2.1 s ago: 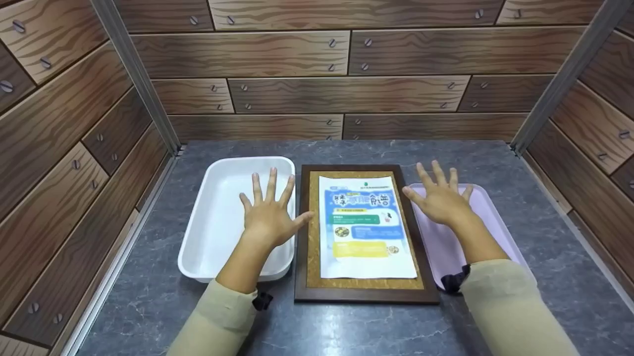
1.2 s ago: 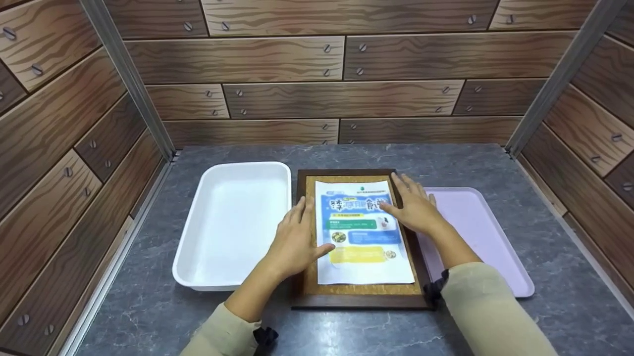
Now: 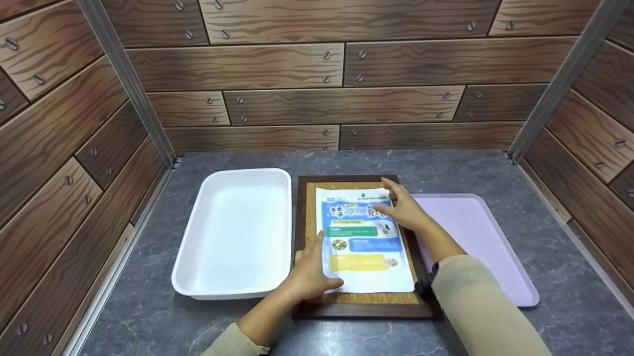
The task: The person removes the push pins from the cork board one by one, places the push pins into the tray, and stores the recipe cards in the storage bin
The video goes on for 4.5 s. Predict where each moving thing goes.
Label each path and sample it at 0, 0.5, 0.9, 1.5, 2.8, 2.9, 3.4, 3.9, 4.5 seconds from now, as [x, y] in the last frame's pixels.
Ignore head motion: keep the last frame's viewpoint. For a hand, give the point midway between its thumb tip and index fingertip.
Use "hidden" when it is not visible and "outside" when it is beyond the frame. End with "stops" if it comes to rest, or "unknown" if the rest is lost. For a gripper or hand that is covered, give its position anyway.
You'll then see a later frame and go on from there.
right hand: [385, 197] [381, 194] [377, 194] [376, 192] [370, 199] stops

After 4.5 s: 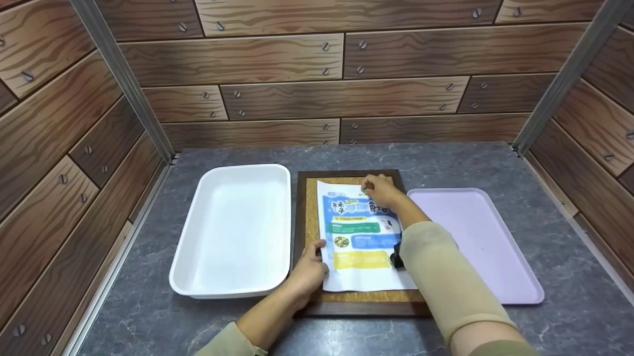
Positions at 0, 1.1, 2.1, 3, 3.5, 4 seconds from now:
green push pin: [364, 190] [365, 190] [366, 189] [369, 189] [375, 189] [383, 189]
right hand: [372, 196] [372, 194] [373, 195] [377, 196] [383, 196] [390, 196]

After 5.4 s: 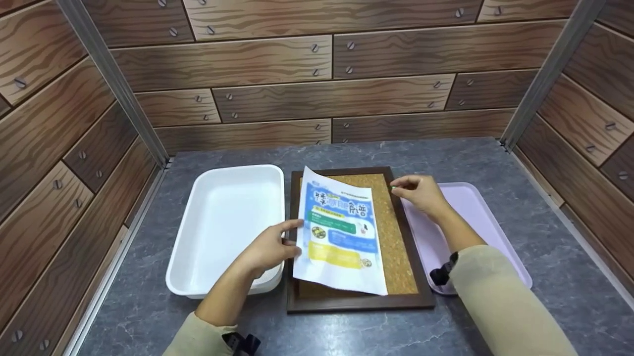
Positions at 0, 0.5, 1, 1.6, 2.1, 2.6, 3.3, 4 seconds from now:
colorful printed recipe card: [340, 231] [325, 227] [311, 228] [292, 231] [279, 232] [266, 232] [248, 229] [235, 227]
green push pin: [391, 187] [398, 188] [404, 189] [411, 192] [418, 195] [433, 198] [444, 201] [443, 210]
left hand: [312, 240] [297, 236] [283, 237] [267, 239] [253, 242] [239, 242] [219, 238] [210, 233]
right hand: [400, 192] [405, 193] [410, 195] [417, 197] [424, 200] [438, 203] [449, 207] [448, 216]

